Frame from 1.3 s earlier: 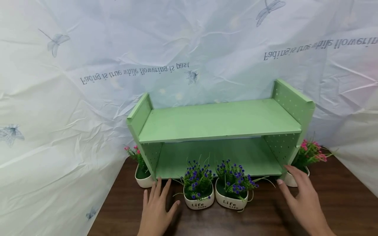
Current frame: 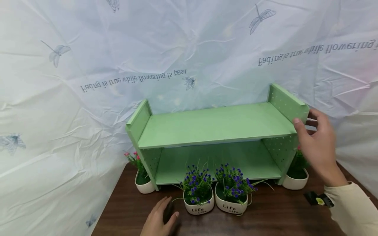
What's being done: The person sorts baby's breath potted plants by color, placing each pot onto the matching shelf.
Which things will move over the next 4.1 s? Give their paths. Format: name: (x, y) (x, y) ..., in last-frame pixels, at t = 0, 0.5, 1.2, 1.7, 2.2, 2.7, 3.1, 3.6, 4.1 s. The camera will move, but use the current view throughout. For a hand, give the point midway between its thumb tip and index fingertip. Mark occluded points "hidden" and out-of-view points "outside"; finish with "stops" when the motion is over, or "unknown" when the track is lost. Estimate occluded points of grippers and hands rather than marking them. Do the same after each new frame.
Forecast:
left hand: (176, 207) (178, 206) (179, 191) (188, 194) (192, 201) (196, 197) (197, 197) stops

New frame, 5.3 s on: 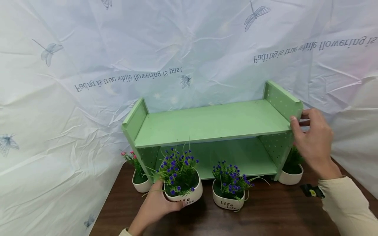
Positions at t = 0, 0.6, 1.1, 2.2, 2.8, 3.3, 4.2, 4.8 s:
purple baby's breath in white pot: (181, 180) (169, 163) (161, 137) (168, 113) (167, 114) (168, 114) (171, 113) (172, 112)
left hand: (181, 192) (173, 173) (164, 147) (167, 125) (167, 125) (167, 126) (165, 114) (169, 116)

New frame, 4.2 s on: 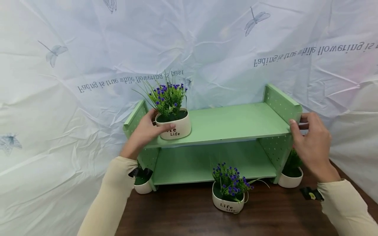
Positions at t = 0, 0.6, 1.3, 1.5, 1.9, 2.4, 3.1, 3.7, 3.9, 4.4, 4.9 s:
left hand: (166, 115) (170, 117) (167, 118) (167, 117) (164, 117) (163, 115) (157, 112) (157, 112) (161, 113) (164, 122) (162, 123)

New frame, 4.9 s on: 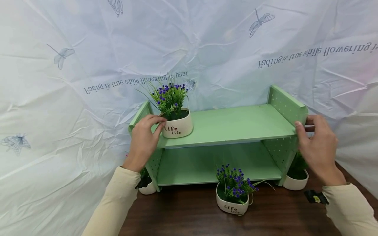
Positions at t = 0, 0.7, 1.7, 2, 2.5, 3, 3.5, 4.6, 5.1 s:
left hand: (166, 123) (166, 122) (137, 128) (137, 132) (137, 134) stops
right hand: (305, 121) (305, 121) (305, 121) (305, 121) (303, 127) (300, 149) (280, 181) (238, 196) (236, 196)

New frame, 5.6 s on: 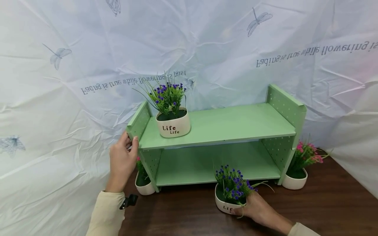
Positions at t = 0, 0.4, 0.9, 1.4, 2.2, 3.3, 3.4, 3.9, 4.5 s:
purple baby's breath in white pot: (232, 191) (234, 190) (242, 185) (260, 164) (271, 125) (259, 102) (257, 102) (252, 103) (251, 102)
right hand: (235, 198) (242, 212) (249, 202) (262, 169) (273, 128) (269, 121) (266, 119) (258, 107) (259, 106)

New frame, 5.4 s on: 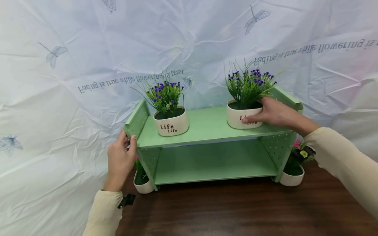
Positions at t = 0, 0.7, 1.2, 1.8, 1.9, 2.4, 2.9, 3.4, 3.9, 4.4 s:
right hand: (251, 117) (247, 112) (247, 111) (246, 108) (246, 107) (254, 106) (281, 121) (308, 156) (309, 169) (299, 169)

